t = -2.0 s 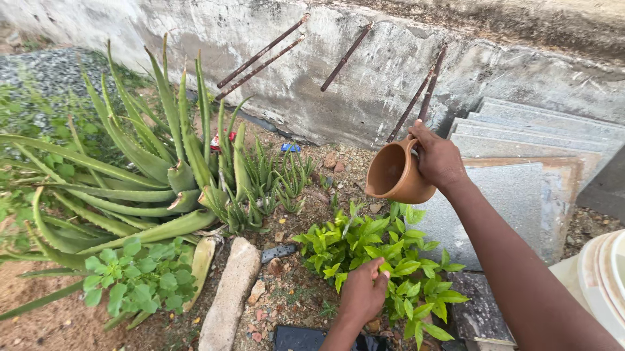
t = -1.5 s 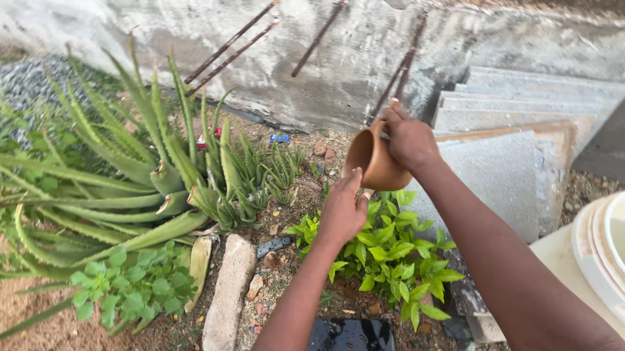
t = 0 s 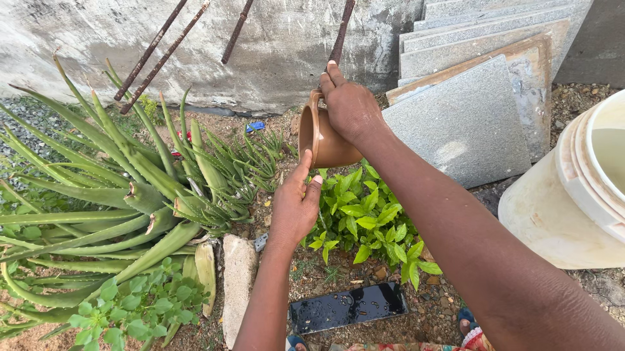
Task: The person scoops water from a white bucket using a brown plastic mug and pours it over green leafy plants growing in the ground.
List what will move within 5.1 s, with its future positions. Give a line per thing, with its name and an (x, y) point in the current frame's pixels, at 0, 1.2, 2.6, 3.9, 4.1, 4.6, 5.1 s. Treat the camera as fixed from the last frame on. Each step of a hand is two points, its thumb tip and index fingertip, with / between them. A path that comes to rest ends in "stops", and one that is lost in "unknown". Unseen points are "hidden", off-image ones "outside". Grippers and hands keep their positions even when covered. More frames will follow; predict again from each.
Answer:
brown plastic mug: (328, 137) (324, 138) (324, 143) (313, 113) (314, 107) (315, 108) (308, 118)
left hand: (319, 179)/(306, 150) (294, 235)/(293, 222) (257, 223)/(258, 212) (262, 221)/(264, 209) stops
right hand: (334, 96)/(328, 73) (336, 104)/(326, 76) (331, 113)/(332, 99) (311, 83)/(326, 70) (310, 75)/(327, 60) (314, 80)/(328, 65) (298, 88)/(316, 75)

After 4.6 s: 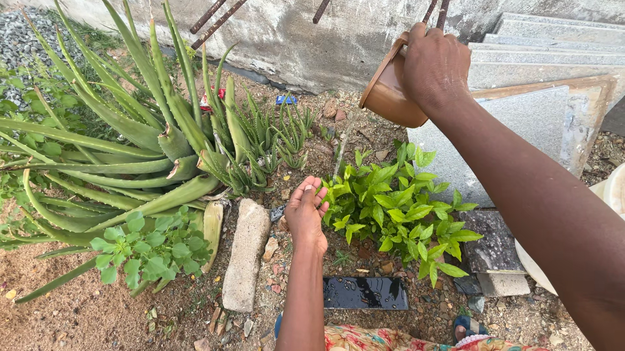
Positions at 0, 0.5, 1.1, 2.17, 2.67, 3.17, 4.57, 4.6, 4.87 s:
brown plastic mug: (394, 88) (384, 97) (384, 100) (502, 155) outside outside outside outside outside
left hand: (311, 188)/(312, 178) (311, 187)/(312, 177) (311, 187)/(313, 178) (311, 187)/(313, 178) (316, 191)/(317, 184) (341, 199)/(342, 192) (418, 231)/(417, 224) stops
right hand: (404, 59)/(423, 46) (386, 62)/(407, 55) (385, 71)/(404, 57) (560, 140)/(554, 125) outside outside outside outside outside

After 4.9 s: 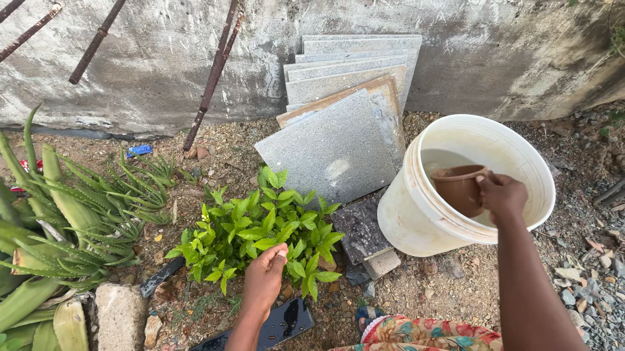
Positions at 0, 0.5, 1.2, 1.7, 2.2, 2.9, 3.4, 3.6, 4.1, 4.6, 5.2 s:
brown plastic mug: (460, 189) (473, 136) (324, 205) (315, 206) (315, 209) (317, 211) (316, 210) (317, 210) (316, 210) (312, 209) (309, 211)
left hand: (285, 253)/(285, 245) (330, 255)/(333, 248) (329, 247)/(310, 221) (327, 247)/(302, 223) (328, 248)/(303, 228) (327, 248)/(302, 231) (327, 249)/(300, 233) (326, 249)/(300, 233) (326, 247)/(297, 233) stops
right hand: (480, 178)/(485, 177) (478, 148)/(481, 139) (348, 193)/(349, 187) (335, 197)/(342, 194) (334, 198)/(341, 192) (335, 198)/(341, 192) (335, 196)/(339, 192) (334, 196)/(339, 192) (333, 196)/(338, 191) (330, 196)/(334, 191) (325, 198)/(331, 191)

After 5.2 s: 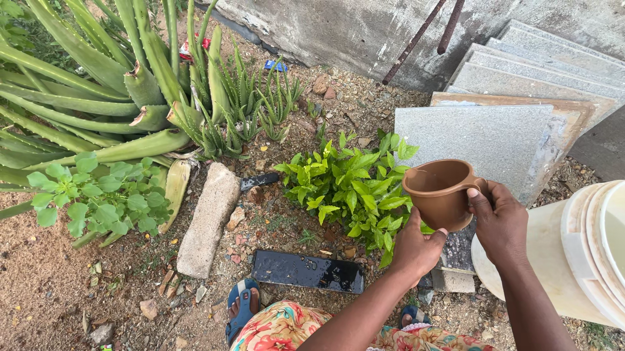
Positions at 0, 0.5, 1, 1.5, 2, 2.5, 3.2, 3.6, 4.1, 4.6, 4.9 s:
brown plastic mug: (441, 194) (440, 194) (439, 194) (438, 194) (436, 194) (436, 194) (441, 191) (451, 194) stops
left hand: (444, 234)/(411, 206) (443, 233)/(410, 206) (441, 233)/(409, 206) (440, 233)/(410, 205) (439, 234)/(409, 205) (439, 235)/(408, 205) (407, 220)/(403, 195) (405, 225)/(406, 200) (410, 226)/(409, 200) stops
right hand: (471, 190)/(475, 187) (470, 189)/(474, 186) (468, 189)/(473, 185) (467, 189)/(471, 185) (465, 189)/(470, 184) (465, 189)/(470, 184) (470, 186)/(475, 177) (473, 188)/(479, 182) (479, 189)/(485, 186) (482, 188)/(487, 183) (480, 188)/(487, 181)

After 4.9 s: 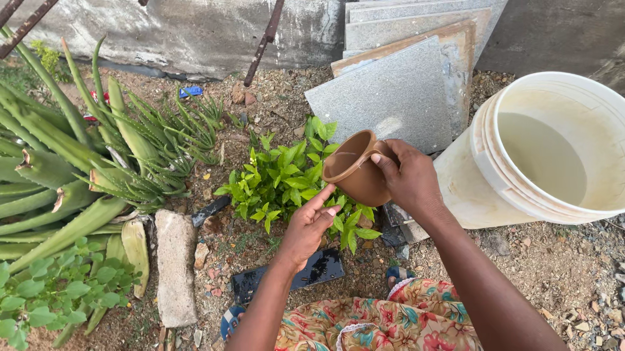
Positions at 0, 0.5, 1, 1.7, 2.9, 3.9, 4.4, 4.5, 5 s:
brown plastic mug: (358, 169) (358, 169) (358, 170) (362, 169) (369, 167) (372, 165) stops
left hand: (335, 212)/(332, 186) (335, 212)/(332, 184) (336, 211)/(333, 184) (339, 210)/(336, 184) (346, 206)/(343, 179) (349, 205)/(347, 179) stops
right hand: (375, 156)/(382, 145) (375, 156)/(381, 145) (375, 156)/(381, 145) (378, 155)/(386, 145) (386, 152)/(394, 142) (389, 150)/(399, 140) stops

